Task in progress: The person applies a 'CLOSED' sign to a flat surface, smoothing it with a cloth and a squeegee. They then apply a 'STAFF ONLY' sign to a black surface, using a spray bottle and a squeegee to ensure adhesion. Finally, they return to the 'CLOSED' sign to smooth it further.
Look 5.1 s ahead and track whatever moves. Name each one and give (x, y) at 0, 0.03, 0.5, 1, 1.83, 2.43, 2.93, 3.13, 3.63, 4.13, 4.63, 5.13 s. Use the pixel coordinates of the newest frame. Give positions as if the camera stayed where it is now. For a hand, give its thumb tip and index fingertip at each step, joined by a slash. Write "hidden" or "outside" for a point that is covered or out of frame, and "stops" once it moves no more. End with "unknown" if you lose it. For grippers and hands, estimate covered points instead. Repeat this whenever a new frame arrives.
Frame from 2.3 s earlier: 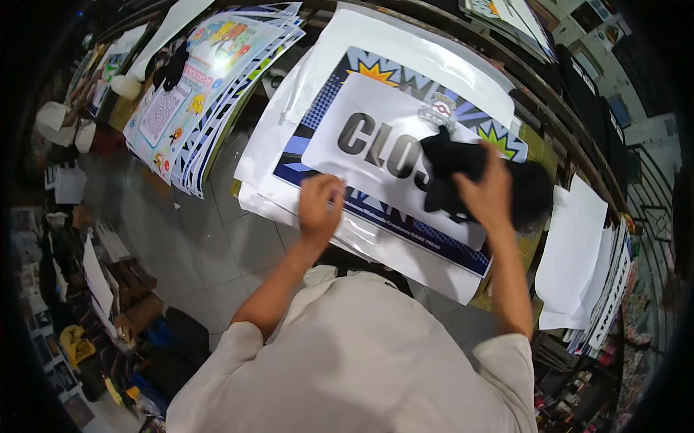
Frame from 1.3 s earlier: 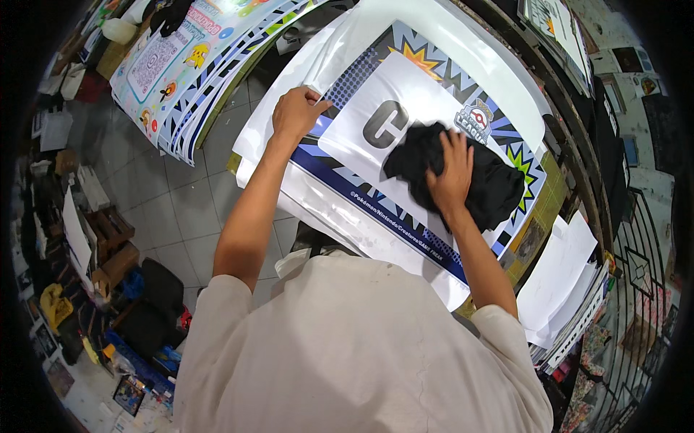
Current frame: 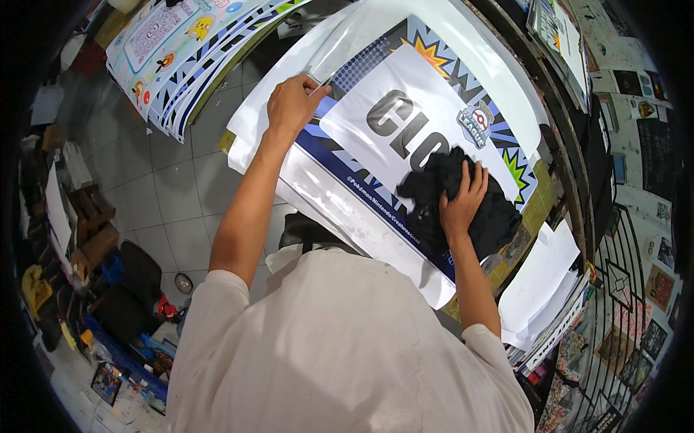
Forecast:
black cloth: (458, 204) (458, 207) (469, 205) (459, 209) (451, 181) (446, 164) (451, 177) (451, 210) (441, 193) (426, 188) (423, 183) (410, 174)
left hand: (329, 89)/(315, 89) (328, 90)/(314, 90) (317, 95)/(305, 98) (389, 188)/(390, 155) (400, 208)/(378, 150) (399, 207)/(369, 145) (396, 195)/(367, 144) (383, 204)/(366, 164) (372, 206)/(360, 169) (361, 208)/(345, 164) (354, 207)/(335, 161) (351, 206)/(333, 161)
right hand: (444, 186)/(466, 158) (443, 192)/(463, 163) (453, 189)/(475, 161) (431, 204)/(420, 175) (412, 175)/(401, 142) (408, 156)/(394, 125) (420, 162)/(418, 134) (416, 209)/(420, 183) (388, 203)/(398, 173) (371, 188)/(384, 156) (370, 186)/(376, 154) (360, 169)/(361, 135)

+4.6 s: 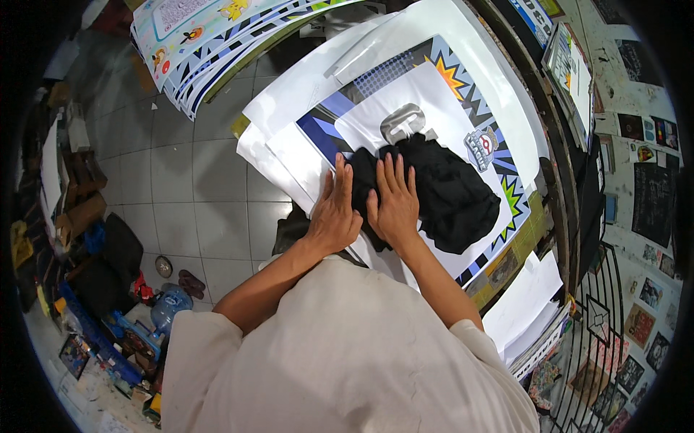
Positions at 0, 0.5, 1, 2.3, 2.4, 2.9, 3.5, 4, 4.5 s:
black cloth: (428, 195) (418, 184) hidden (453, 238) (455, 241) (507, 279) (526, 270) hidden hidden
blue-bordered CLOSED sign: (420, 160) (420, 160) (420, 160) (420, 160) (420, 160) (420, 160) (421, 162) (420, 172) (436, 162)
left hand: (354, 211)/(344, 162) (352, 210)/(343, 162) (349, 205)/(337, 158) (331, 167)/(335, 140) (321, 123)/(323, 107) (387, 31)/(385, 26) (377, 207)/(400, 180) (356, 179)/(323, 128) (362, 174)/(329, 122)
right hand: (373, 193)/(383, 162) (365, 175)/(372, 142) unknown

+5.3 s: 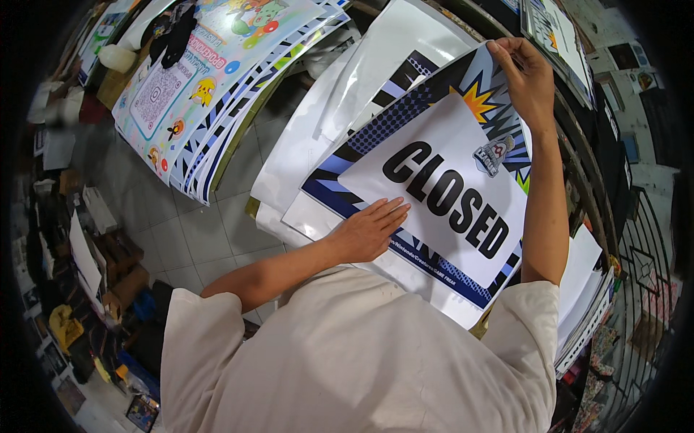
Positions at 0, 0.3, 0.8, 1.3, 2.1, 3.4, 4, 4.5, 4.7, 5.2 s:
blue-bordered CLOSED sign: (445, 195) (444, 192) (442, 189) (440, 186) (440, 185) (441, 181) (446, 178) (448, 175) (446, 173) (452, 176)
left hand: (389, 241)/(403, 214) (391, 237)/(393, 201) (391, 228)/(378, 176) (370, 208)/(353, 161) (369, 181)/(340, 137) (379, 156)/(372, 127) (405, 170)/(393, 132) (405, 156)/(382, 107) (406, 158)/(377, 102) (427, 161)/(407, 116)
right hand: (491, 47)/(493, 48) (499, 52)/(501, 52) (504, 54)/(506, 53) (502, 52)/(502, 53) (486, 44)/(488, 41) (473, 41)/(476, 38) (471, 41)/(475, 38) (465, 41)/(471, 39) (461, 42)/(468, 39) (461, 48)/(466, 43)

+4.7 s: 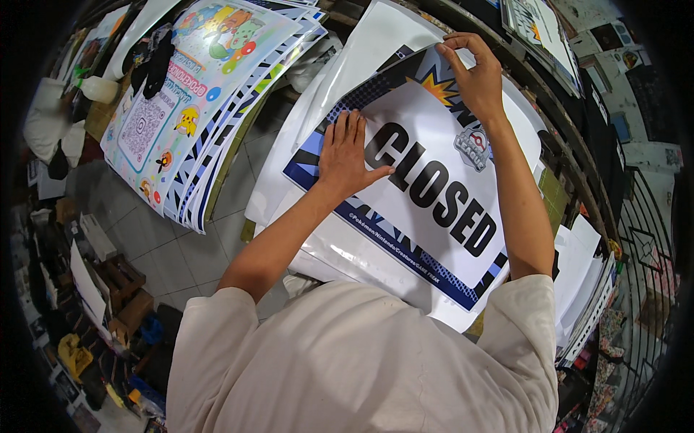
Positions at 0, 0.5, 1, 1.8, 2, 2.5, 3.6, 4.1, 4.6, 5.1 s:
blue-bordered CLOSED sign: (434, 184) (440, 186) (441, 188) (437, 186) (438, 186) (441, 190) (444, 190) stops
left hand: (393, 170)/(359, 116) (414, 172)/(391, 127) (411, 173)/(398, 129) (402, 232)/(419, 191) (401, 231)/(414, 198) (399, 229)/(408, 202) (399, 214)/(409, 171) (403, 218)/(413, 161) (407, 190)/(421, 150) (422, 182)/(423, 135)
right hand: (439, 48)/(446, 44) (439, 55)/(445, 49) (439, 49)/(444, 42) (456, 27)/(465, 29) (464, 24)/(475, 29) (488, 41)/(497, 46) (486, 38)/(495, 46) (481, 40)/(489, 47) (478, 52)/(489, 55) (474, 63)/(488, 62)

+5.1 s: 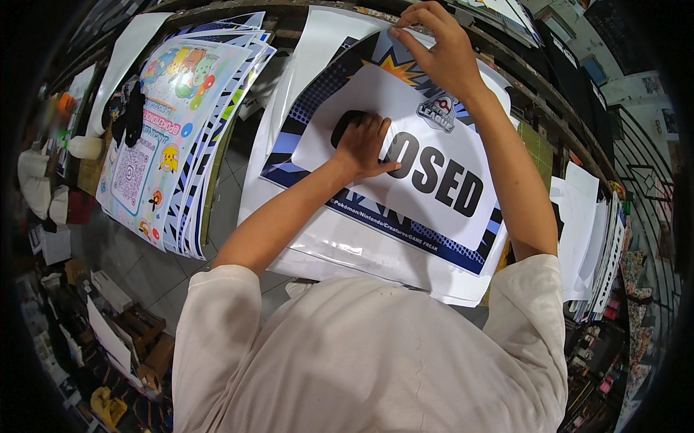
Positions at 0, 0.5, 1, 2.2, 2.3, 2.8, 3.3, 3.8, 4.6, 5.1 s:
left hand: (397, 163)/(386, 119) (383, 129)/(390, 113) (378, 120)/(387, 103) (349, 143)/(353, 107) (342, 135)/(342, 99) (285, 145)/(265, 149) (274, 155)/(254, 162) (272, 155)/(257, 170) (281, 153)/(269, 162) (264, 162)/(253, 168)
right hand: (397, 31)/(408, 25) (389, 36)/(400, 28) (413, 136)/(419, 110) (407, 168)/(422, 144) stops

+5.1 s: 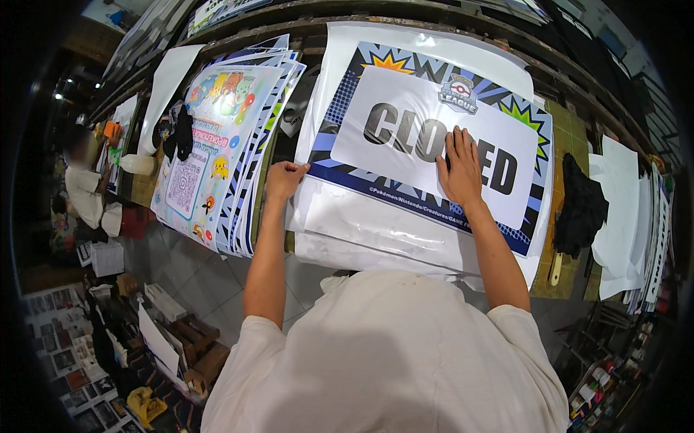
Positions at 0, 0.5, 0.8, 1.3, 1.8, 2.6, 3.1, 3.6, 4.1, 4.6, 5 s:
blue-bordered CLOSED sign: (435, 142) (446, 149) (446, 151) stops
left hand: (307, 166)/(299, 173) (350, 173)/(336, 147) (345, 185)/(328, 157) (437, 189)/(419, 148) (370, 186)/(347, 154) (403, 193)/(378, 159) (491, 243)/(494, 204) (492, 248)/(499, 211) unknown
right hand: (439, 157)/(450, 134) (454, 165)/(461, 139) (456, 165)/(463, 140) (456, 164)/(462, 138) (456, 166)/(461, 141) (504, 185)/(522, 168) (542, 112)/(545, 105) (548, 111)/(550, 110) (547, 120)/(548, 119) (545, 123)/(546, 123) (543, 126)/(544, 125)

